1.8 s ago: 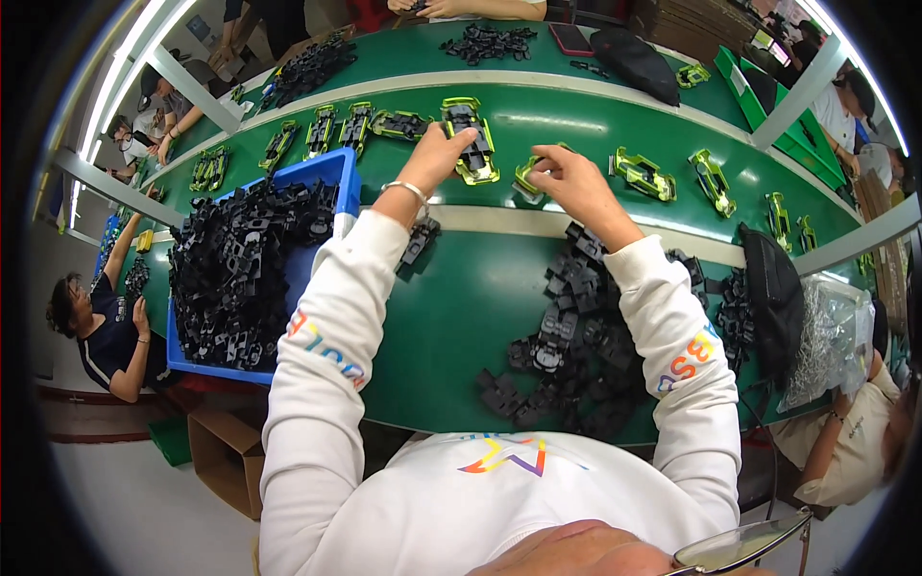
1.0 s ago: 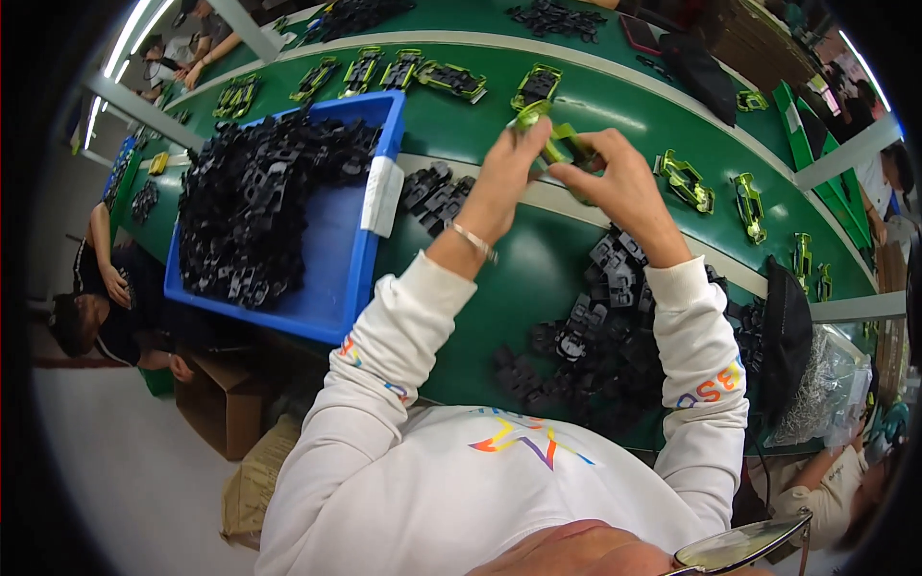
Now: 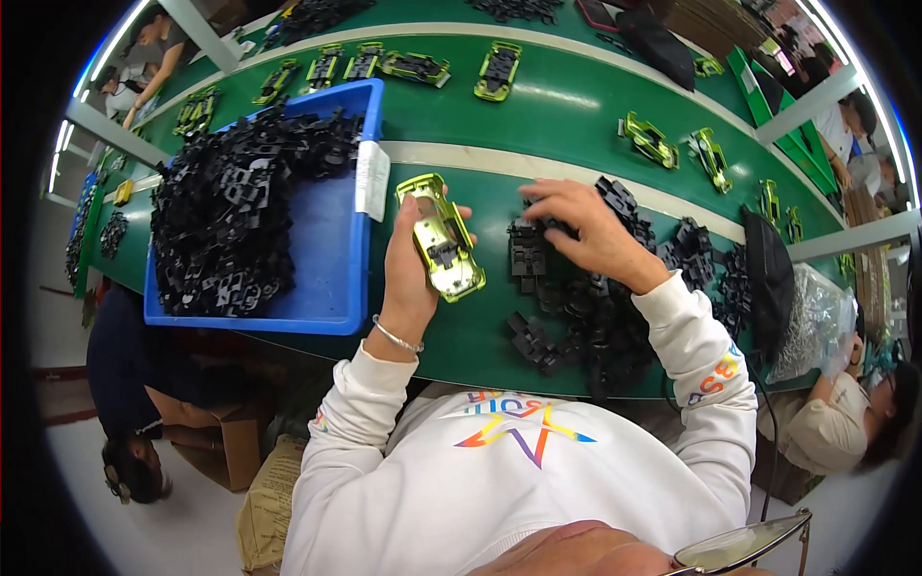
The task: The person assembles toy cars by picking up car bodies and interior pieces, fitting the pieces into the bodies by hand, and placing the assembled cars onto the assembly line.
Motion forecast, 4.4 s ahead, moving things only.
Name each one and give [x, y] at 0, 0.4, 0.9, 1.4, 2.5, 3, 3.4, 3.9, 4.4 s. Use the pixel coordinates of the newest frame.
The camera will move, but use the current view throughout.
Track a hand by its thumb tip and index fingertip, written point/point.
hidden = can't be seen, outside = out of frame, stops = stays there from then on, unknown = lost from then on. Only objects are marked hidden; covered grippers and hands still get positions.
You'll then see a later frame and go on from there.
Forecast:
lime green toy car body: [441, 238] [486, 205] [497, 184] [498, 195] [518, 202] [523, 206] [539, 204] [545, 192] [566, 154]
black plastic car interior piece: [545, 213] [560, 206] [507, 180] [508, 188] [516, 190] [521, 194] [538, 192] [544, 180] [564, 143]
left hand: [403, 198]/[446, 190] [450, 163]/[489, 167] [451, 167]/[507, 157] [445, 166]/[507, 147] [522, 184]/[518, 149] [528, 192]/[522, 151] [536, 193]/[532, 165] [542, 173]/[535, 146] [566, 149]/[560, 125]
right hand: [552, 245]/[536, 229] [567, 229]/[573, 187] [514, 227]/[528, 166] [522, 247]/[532, 182] [554, 205]/[555, 168] [536, 199]/[522, 221] [551, 180]/[539, 212] [559, 174]/[540, 200] [573, 171]/[554, 180]

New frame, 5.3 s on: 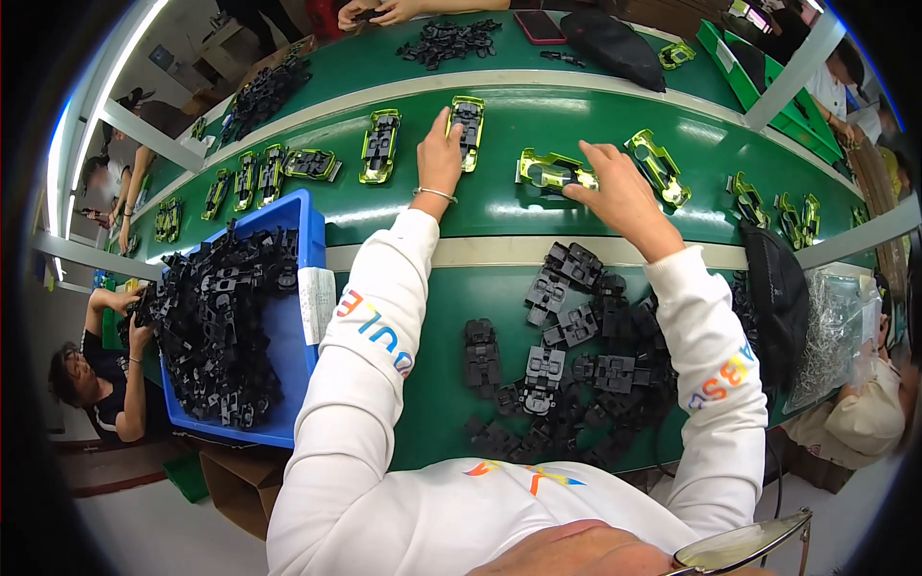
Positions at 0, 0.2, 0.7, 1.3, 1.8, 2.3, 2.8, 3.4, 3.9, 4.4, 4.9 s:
lime green toy car body: [465, 132] [465, 133] [410, 156] stops
lime green toy car body: [556, 173] [552, 174] [450, 264] [380, 371] [412, 353] [405, 356] [400, 381] [432, 364] [484, 366] [471, 310] [532, 179]
black plastic car interior piece: [465, 128] [465, 129] [414, 150] stops
black plastic car interior piece: [481, 354] [481, 354] [481, 354] [469, 328] [419, 340] [414, 342] [417, 342] [439, 331] [486, 338] [469, 283] [528, 168]
left hand: [457, 125]/[441, 106] [459, 126]/[439, 106] [422, 225]/[453, 206] [358, 322]/[396, 307] [379, 314]/[434, 294] [367, 321]/[435, 301] [397, 329]/[437, 306] [452, 331]/[452, 296] [494, 335]/[493, 279] [476, 285]/[472, 251] [535, 163]/[510, 144]
right hand: [571, 190]/[583, 147] [566, 196]/[576, 158] [477, 267]/[499, 219] [492, 347]/[488, 299] [441, 371]/[446, 315] [443, 380]/[440, 322] [454, 381]/[439, 324] [484, 378]/[473, 323] [468, 293]/[470, 279] [490, 313]/[488, 308] [605, 208]/[599, 204]

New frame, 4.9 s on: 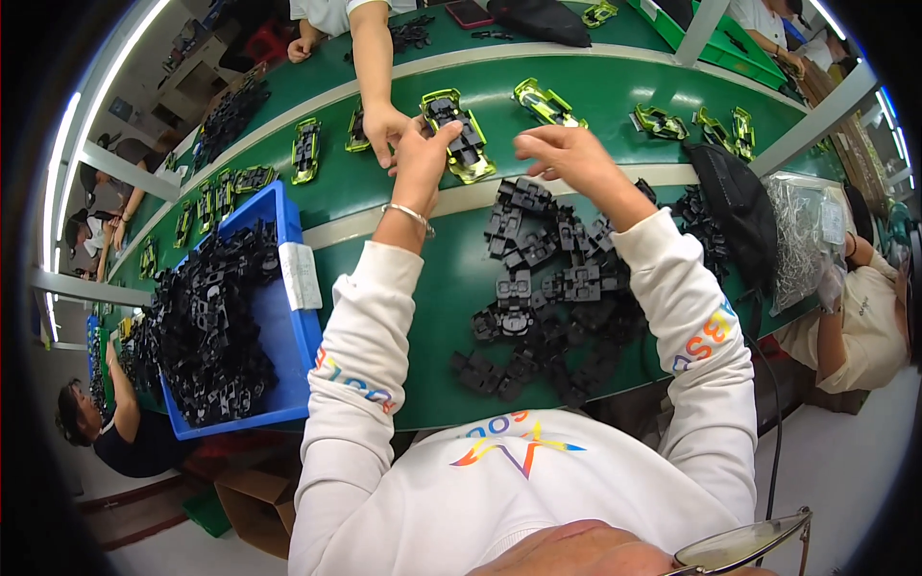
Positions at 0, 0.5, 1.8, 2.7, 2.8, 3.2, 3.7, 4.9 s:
lime green toy car body: [457, 135] [441, 116] [383, 122] stops
lime green toy car body: [547, 105] [540, 111] [358, 288] [389, 279] [384, 279] [376, 279] [370, 284] [404, 276]
black plastic car interior piece: [454, 130] [440, 112] [383, 119] stops
black plastic car interior piece: hidden hidden [424, 263] [394, 270] [389, 271] [381, 273] [380, 268] [408, 258]
left hand: [459, 124]/[439, 116] [437, 103]/[418, 99] [345, 272]/[365, 264] [353, 271]/[397, 247] [351, 273]/[397, 249] [343, 278]/[394, 247] [361, 274]/[397, 249] [413, 263]/[414, 240]
right hand: [519, 141]/[520, 145] [549, 142]/[567, 114] [434, 281]/[426, 250] [407, 306]/[409, 244] [406, 308]/[405, 244] [409, 315]/[404, 251] [419, 308]/[397, 251] [465, 308]/[438, 255]

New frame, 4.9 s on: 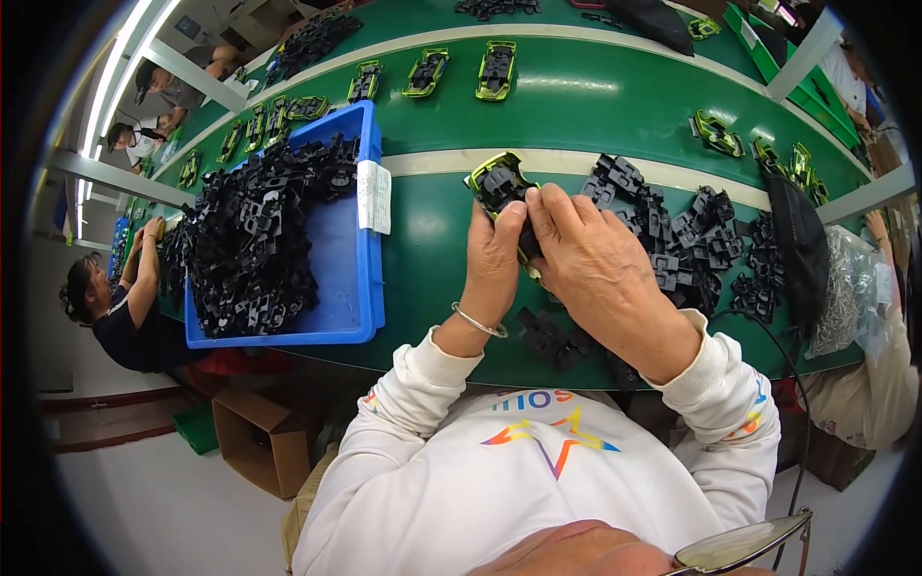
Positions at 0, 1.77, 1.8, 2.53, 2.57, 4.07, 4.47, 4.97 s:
lime green toy car body: [509, 210] [608, 97] [595, 90] [539, 62] [543, 58] [465, 68] stops
lime green toy car body: [716, 134] [716, 134] [716, 134] [698, 121] [699, 120] [450, 226] [461, 226] [471, 203]
black plastic car interior piece: [507, 197] [605, 88] [592, 82] [540, 58] [543, 55] [465, 65] stops
black plastic car interior piece: hidden hidden hidden hidden hidden [563, 212] [537, 226] [534, 183]
left hand: [512, 203]/[511, 183] [580, 111]/[579, 107] [578, 103]/[577, 99] [533, 70]/[512, 54] [535, 67]/[512, 47] [423, 205]/[461, 195] [436, 197]/[475, 187] [438, 182]/[482, 169]
right hand: [553, 260]/[542, 200] [609, 110]/[588, 125] [616, 113]/[602, 120] [713, 149]/[712, 117] [711, 149]/[711, 115] [557, 219]/[566, 182] [551, 243]/[535, 200] [538, 217]/[543, 164]

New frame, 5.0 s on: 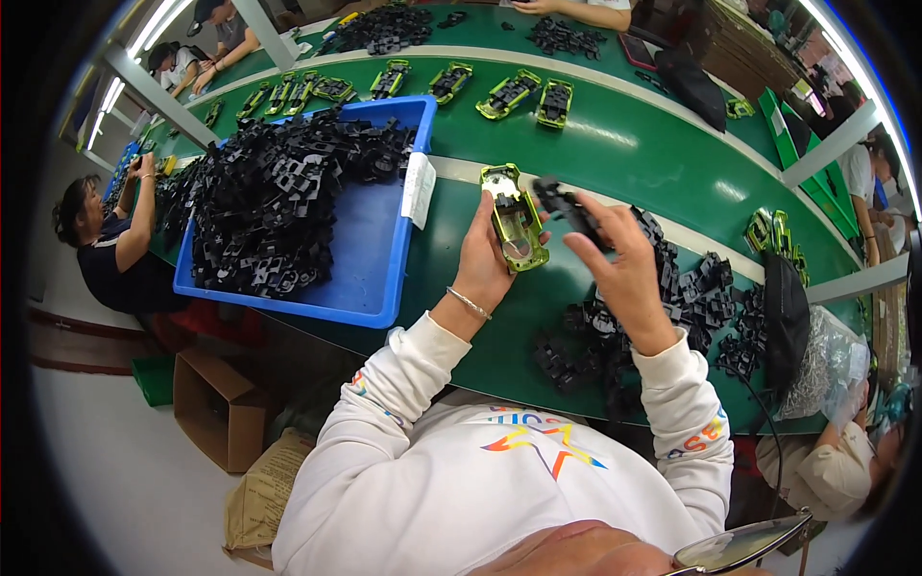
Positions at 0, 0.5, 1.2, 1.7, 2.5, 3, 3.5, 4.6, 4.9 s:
lime green toy car body: [514, 217] [527, 227] [528, 234] [538, 247] [514, 239] [520, 243] [515, 244] [542, 234] [565, 240]
black plastic car interior piece: [572, 213] [536, 224] [541, 228] [542, 261] [539, 247] [524, 236] [523, 237] [540, 221] [565, 226]
left hand: [482, 192]/[521, 191] [484, 205]/[536, 205] [478, 200]/[509, 200] [507, 204]/[555, 210] [509, 215]/[516, 200] [484, 216]/[531, 206] [482, 218]/[531, 207] [537, 220]/[545, 191] [568, 233]/[568, 200]
right hand: [568, 244]/[582, 199] [544, 273]/[559, 217] [553, 271]/[566, 217] [550, 292]/[569, 229] [551, 289]/[567, 233] [527, 282]/[550, 230] [521, 275]/[547, 224] [551, 234]/[539, 249] [576, 236]/[563, 258]

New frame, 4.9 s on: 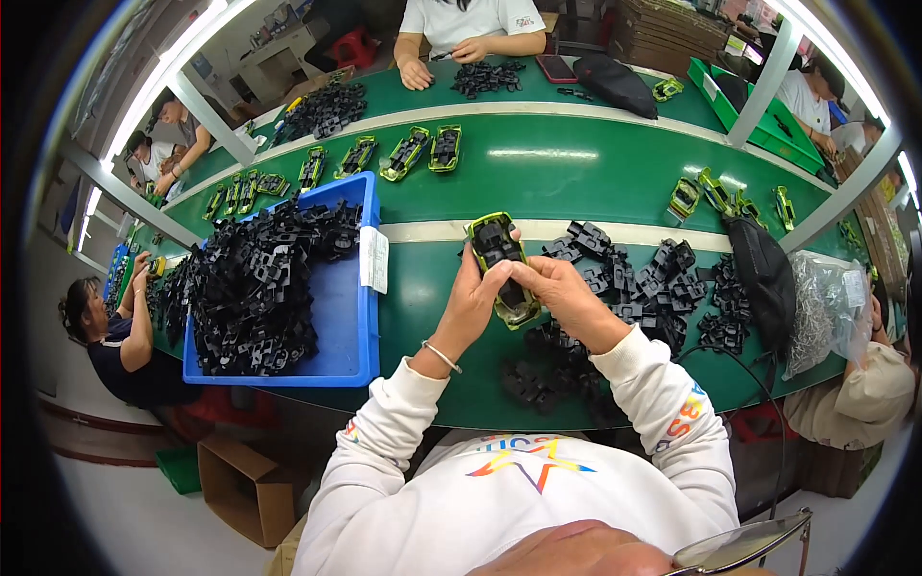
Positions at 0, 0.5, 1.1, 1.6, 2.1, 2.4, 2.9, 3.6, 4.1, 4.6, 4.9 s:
lime green toy car body: [503, 269] [542, 220] [495, 148] [474, 140] stops
lime green toy car body: [683, 200] [683, 200] [683, 200] [649, 185] [642, 217] [503, 330] [421, 294] [419, 282] [422, 277] [412, 268] [396, 282]
black plastic car interior piece: [500, 256] [540, 208] [495, 144] [474, 137] stops
black plastic car interior piece: [489, 229] [489, 229] [489, 229] [489, 229] [489, 229] [489, 229] [494, 230] [505, 275] [448, 270] [449, 260] [460, 251]
left hand: [504, 262]/[501, 232] [544, 215]/[543, 214] [498, 143]/[486, 145] [535, 163]/[527, 152] [522, 238]/[545, 246] [496, 277]/[554, 307] [406, 285]/[446, 264] [414, 265]/[445, 243] [418, 268]/[453, 243] [421, 267]/[460, 246] [463, 255]/[471, 251]
right hand: [513, 263]/[509, 285] [552, 222]/[547, 210] [663, 200]/[692, 187] [655, 207]/[665, 176] [671, 210]/[658, 191] [575, 349]/[511, 287] [475, 263]/[489, 249] [521, 294]/[510, 255] [472, 305]/[466, 257] [473, 302]/[461, 253] [487, 298]/[476, 258]

